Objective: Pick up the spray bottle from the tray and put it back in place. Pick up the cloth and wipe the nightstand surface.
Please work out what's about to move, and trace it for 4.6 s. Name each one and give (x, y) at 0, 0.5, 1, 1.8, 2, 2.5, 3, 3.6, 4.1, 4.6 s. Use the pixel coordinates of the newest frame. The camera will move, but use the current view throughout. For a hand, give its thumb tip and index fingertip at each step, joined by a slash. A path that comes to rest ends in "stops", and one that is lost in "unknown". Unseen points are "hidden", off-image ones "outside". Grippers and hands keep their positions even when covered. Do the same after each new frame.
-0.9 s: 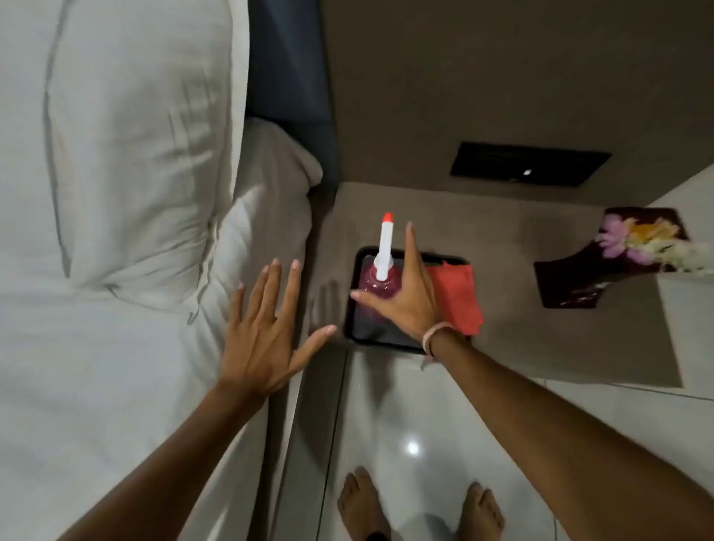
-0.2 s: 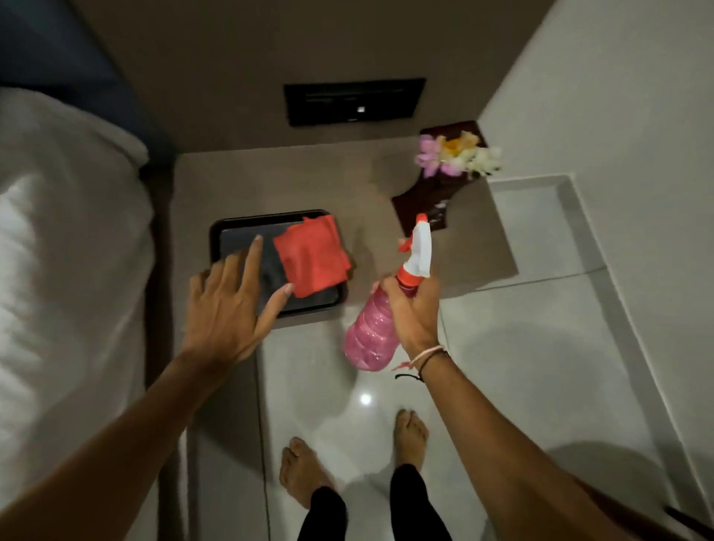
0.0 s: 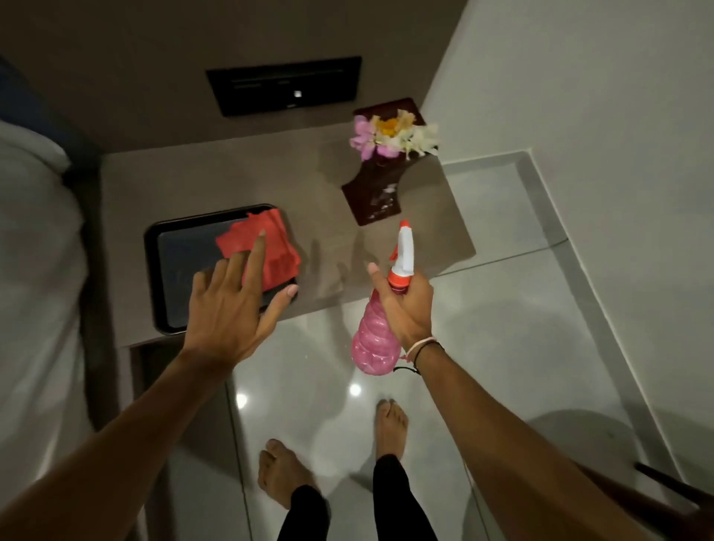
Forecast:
pink spray bottle: (385, 316) (367, 344) (170, 253) (148, 242) stops
red folded cloth: (263, 248) (263, 248) (263, 248) (263, 248) (249, 251) (256, 252) (397, 281) (421, 254) (373, 172) (405, 190)
left hand: (293, 287)/(256, 249) (288, 280)/(244, 244) (96, 310)/(43, 272) (124, 328)/(71, 285) (156, 339)/(100, 291) (221, 363)/(171, 315) (350, 255)/(314, 194) (407, 158)/(415, 117) (388, 114)/(399, 81) (390, 114)/(401, 80)
right hand: (371, 267)/(384, 280) (339, 304)/(358, 282) (139, 216)/(169, 197) (156, 279)/(184, 205) (244, 262)/(270, 222) (265, 266)/(284, 260) (407, 302)/(400, 282) (426, 252)/(428, 239) (365, 193)/(377, 156) (408, 213)/(417, 185)

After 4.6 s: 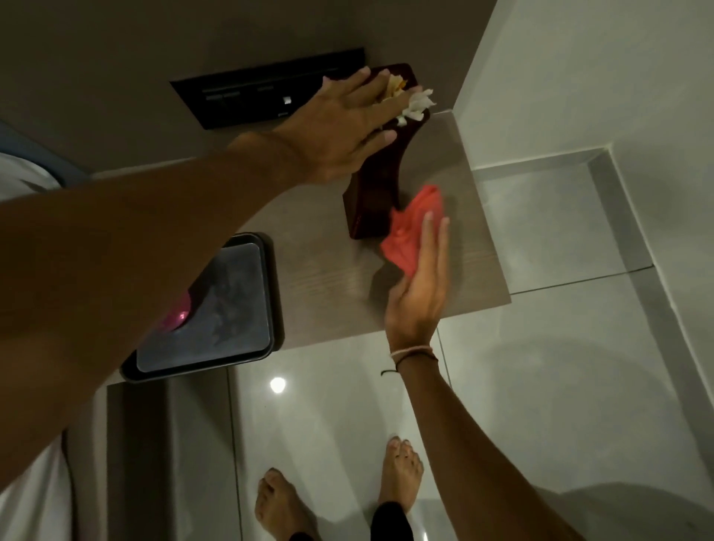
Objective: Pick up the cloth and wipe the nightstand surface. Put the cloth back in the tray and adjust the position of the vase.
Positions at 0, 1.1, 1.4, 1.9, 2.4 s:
red folded cloth: (412, 231) (397, 297) (354, 319) (207, 317) (191, 315)
left hand: (387, 136)/(407, 86) (396, 183)/(420, 141) (284, 199)/(258, 156) (192, 309)/(186, 314) (260, 267)/(249, 235)
right hand: (414, 261)/(429, 224) (411, 296)/(414, 267) (382, 313)/(365, 291) (251, 305)/(247, 293) (394, 259)/(403, 236)

